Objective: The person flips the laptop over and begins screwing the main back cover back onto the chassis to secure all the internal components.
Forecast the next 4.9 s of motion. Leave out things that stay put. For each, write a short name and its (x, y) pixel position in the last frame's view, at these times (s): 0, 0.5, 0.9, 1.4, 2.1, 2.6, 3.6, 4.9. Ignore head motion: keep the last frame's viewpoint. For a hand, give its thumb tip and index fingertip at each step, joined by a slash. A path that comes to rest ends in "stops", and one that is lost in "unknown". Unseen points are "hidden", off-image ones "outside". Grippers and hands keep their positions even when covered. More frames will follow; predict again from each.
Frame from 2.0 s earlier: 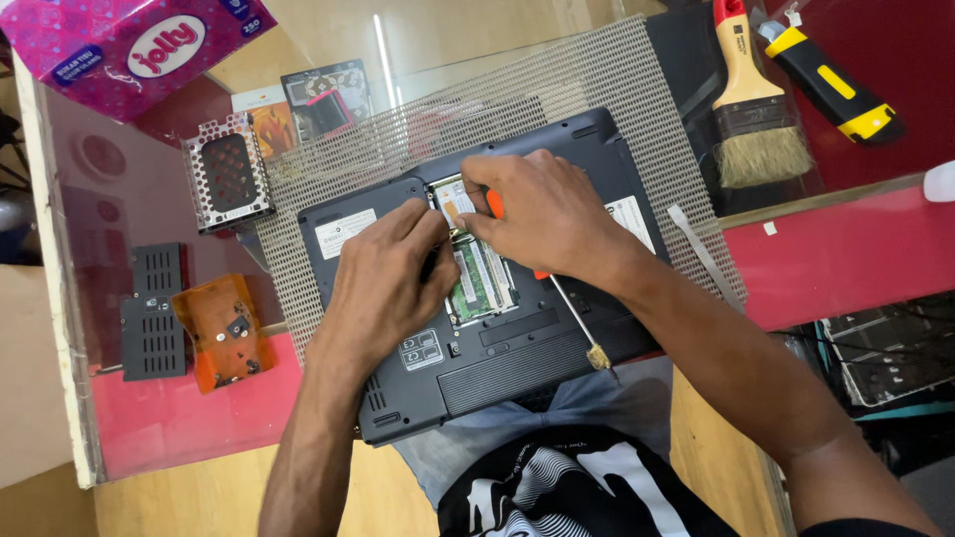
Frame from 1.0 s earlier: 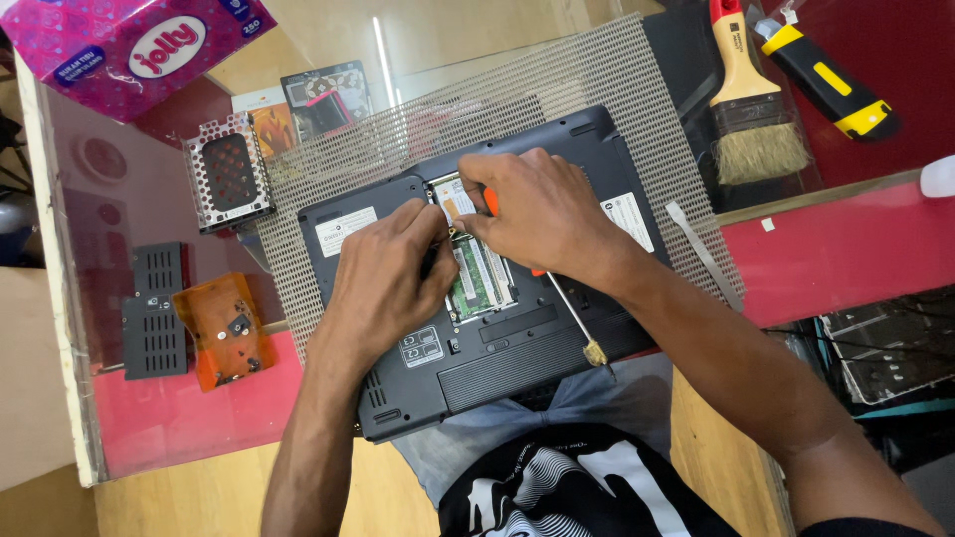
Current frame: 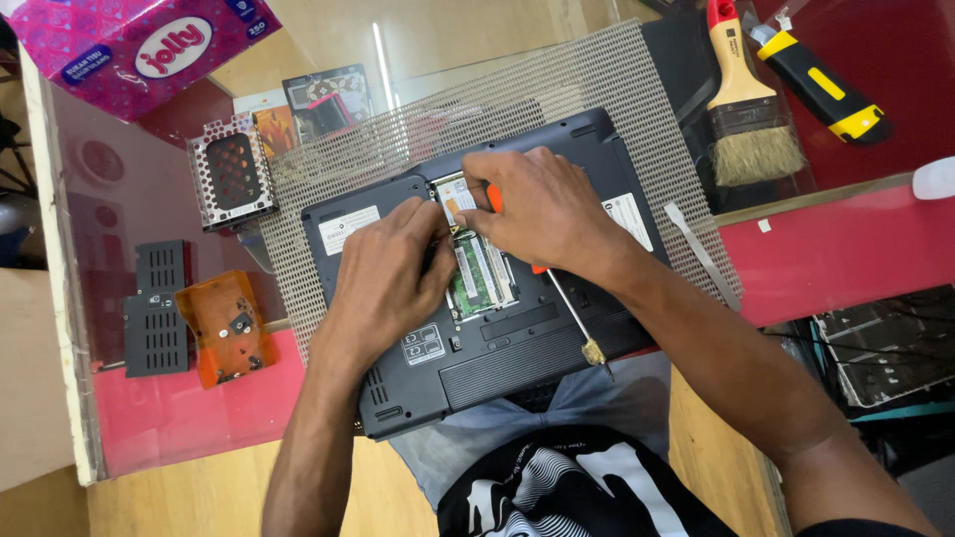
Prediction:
orange and black screwdriver: (543, 265) (543, 266) (544, 264) (543, 265) (543, 266) (543, 266) (551, 269) (579, 293)
right hand: (465, 227)/(489, 213) (465, 220)/(488, 213) (466, 222)/(490, 212) (465, 228)/(491, 214) (465, 226)/(490, 214) (465, 226)/(491, 211) (468, 231)/(491, 220) (465, 224)/(459, 225)

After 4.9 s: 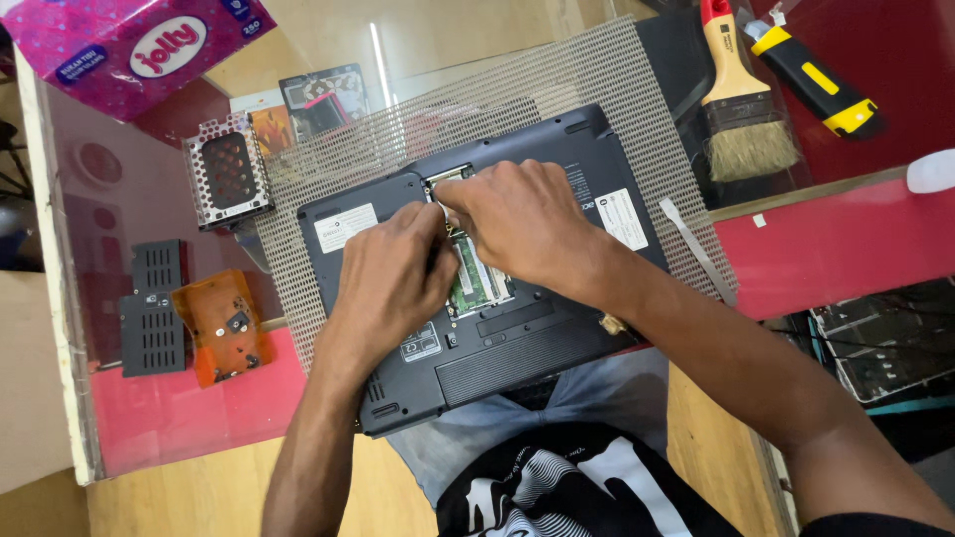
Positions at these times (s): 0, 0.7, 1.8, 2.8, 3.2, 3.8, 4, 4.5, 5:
orange and black screwdriver: (575, 288) (580, 290) (555, 254) (554, 259) (551, 235) (551, 138) (539, 135) (501, 115) (452, 140)
left hand: (445, 258)/(438, 256) (445, 253)/(452, 258) (449, 260)/(457, 255) (455, 269)/(448, 249) (444, 258)/(437, 229) (416, 247)/(407, 234) (422, 255)/(406, 233) (385, 223)/(382, 188) (381, 214)/(384, 198)
right hand: (460, 220)/(454, 221) (461, 220)/(454, 216) (480, 228)/(491, 217) (473, 234)/(490, 221) (475, 177)/(489, 184) (591, 36)/(611, 46) (584, 39)/(607, 46) (550, 63)/(590, 48) (476, 109)/(511, 78)

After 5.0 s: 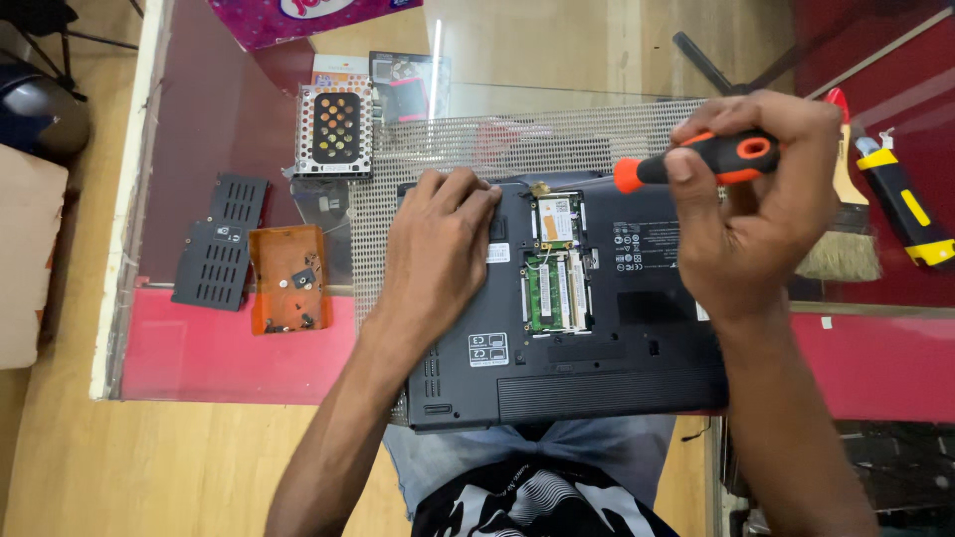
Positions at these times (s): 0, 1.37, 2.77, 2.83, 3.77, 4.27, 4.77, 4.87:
orange and black screwdriver: (639, 175) (560, 135) (548, 126) (550, 123) (555, 129) (568, 137) stops
left hand: (493, 216)/(498, 201) (560, 184)/(561, 171) (263, 279)/(274, 272) (276, 284)/(290, 276) (377, 266)/(375, 263) (501, 253)/(505, 249) stops
right hand: (683, 153)/(724, 135) (581, 71)/(671, 58) (537, 115)/(565, 73) (557, 124)/(567, 78) (568, 117)/(576, 95) (581, 127)/(586, 104) (577, 120)/(584, 100) (551, 107)/(582, 89)

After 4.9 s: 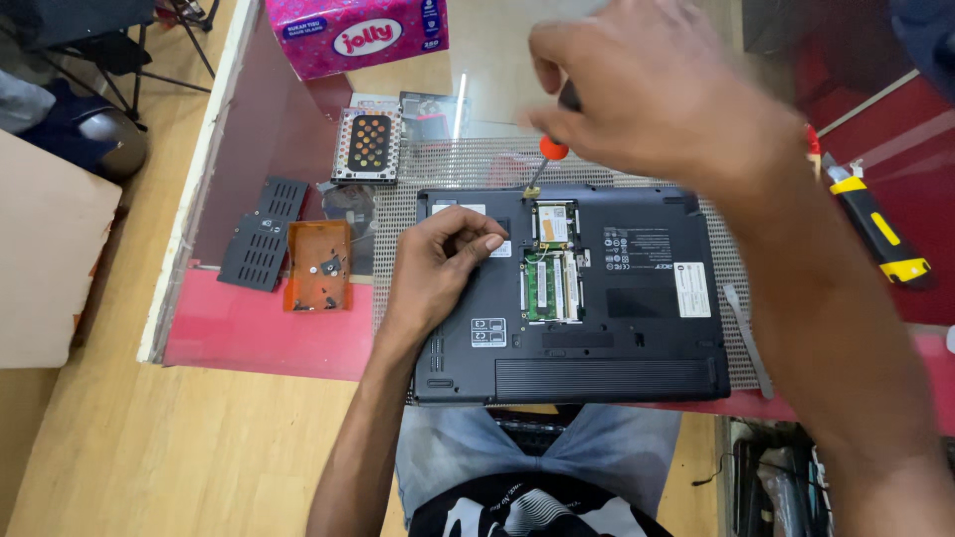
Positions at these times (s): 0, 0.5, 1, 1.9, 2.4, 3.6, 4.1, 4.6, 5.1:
orange and black screwdriver: (555, 143) (558, 140) (553, 146) (555, 146) (551, 146) (579, 208) (571, 210) (573, 211) (689, 161)
left hand: (503, 246)/(503, 247) (502, 246)/(502, 246) (505, 249)/(507, 249) (502, 248)/(504, 252) (501, 249)/(501, 254) (449, 214)/(459, 233) (449, 213)/(457, 230) (454, 214)/(463, 235) (468, 220)/(485, 208)
right hand: (543, 118)/(568, 105) (553, 115)/(578, 107) (543, 125)/(577, 110) (552, 132)/(572, 106) (559, 137)/(564, 117) (604, 172)/(635, 182) (595, 180)/(626, 188) (602, 182)/(629, 195) (706, 156)/(794, 120)

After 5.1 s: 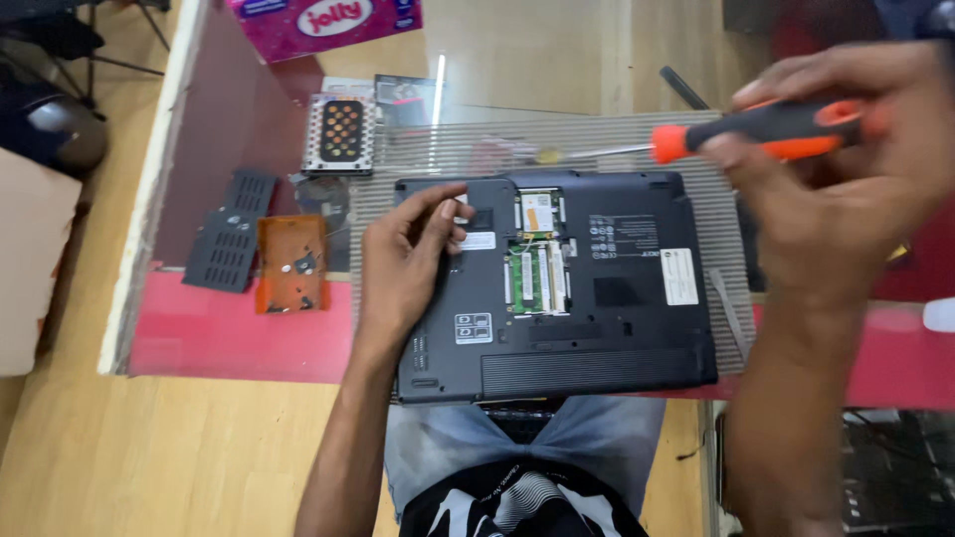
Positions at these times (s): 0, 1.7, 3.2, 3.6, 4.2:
orange and black screwdriver: (682, 142) (890, 379) (725, 326) (728, 320) (647, 309)
left hand: (448, 209)/(466, 196) (632, 384)/(632, 349) (579, 403)/(578, 383) (488, 412)/(423, 360) (430, 433)/(421, 391)
right hand: (700, 137)/(794, 96) outside/(944, 414) (826, 316)/(810, 312) (767, 281)/(754, 308) (689, 260)/(678, 274)

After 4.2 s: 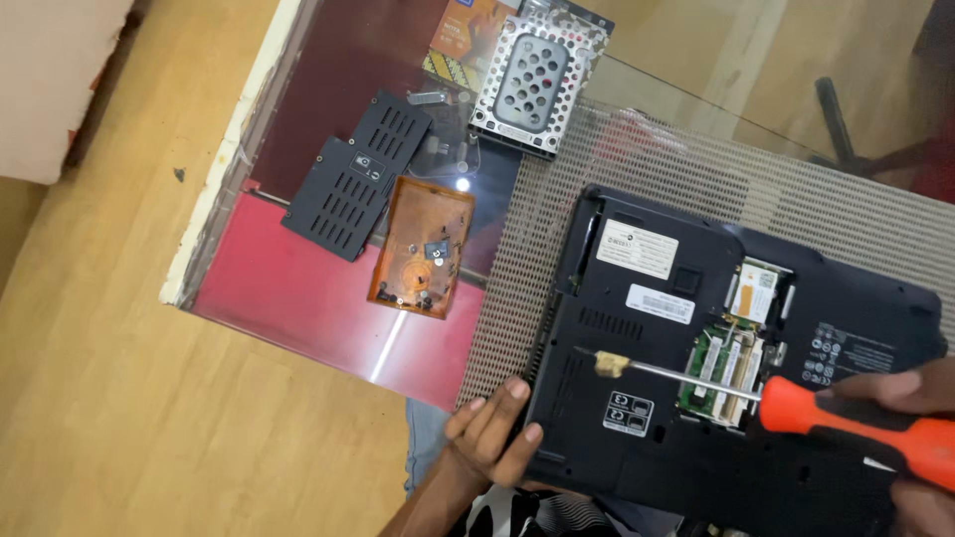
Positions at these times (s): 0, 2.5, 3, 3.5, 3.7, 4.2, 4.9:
orange and black screwdriver: (791, 407) hidden hidden outside outside outside outside
left hand: (531, 491)/(534, 438) (580, 509)/(521, 430) (572, 510)/(517, 428) (548, 509)/(515, 430) (547, 507)/(517, 431) (571, 508)/(517, 423) outside/(552, 516)

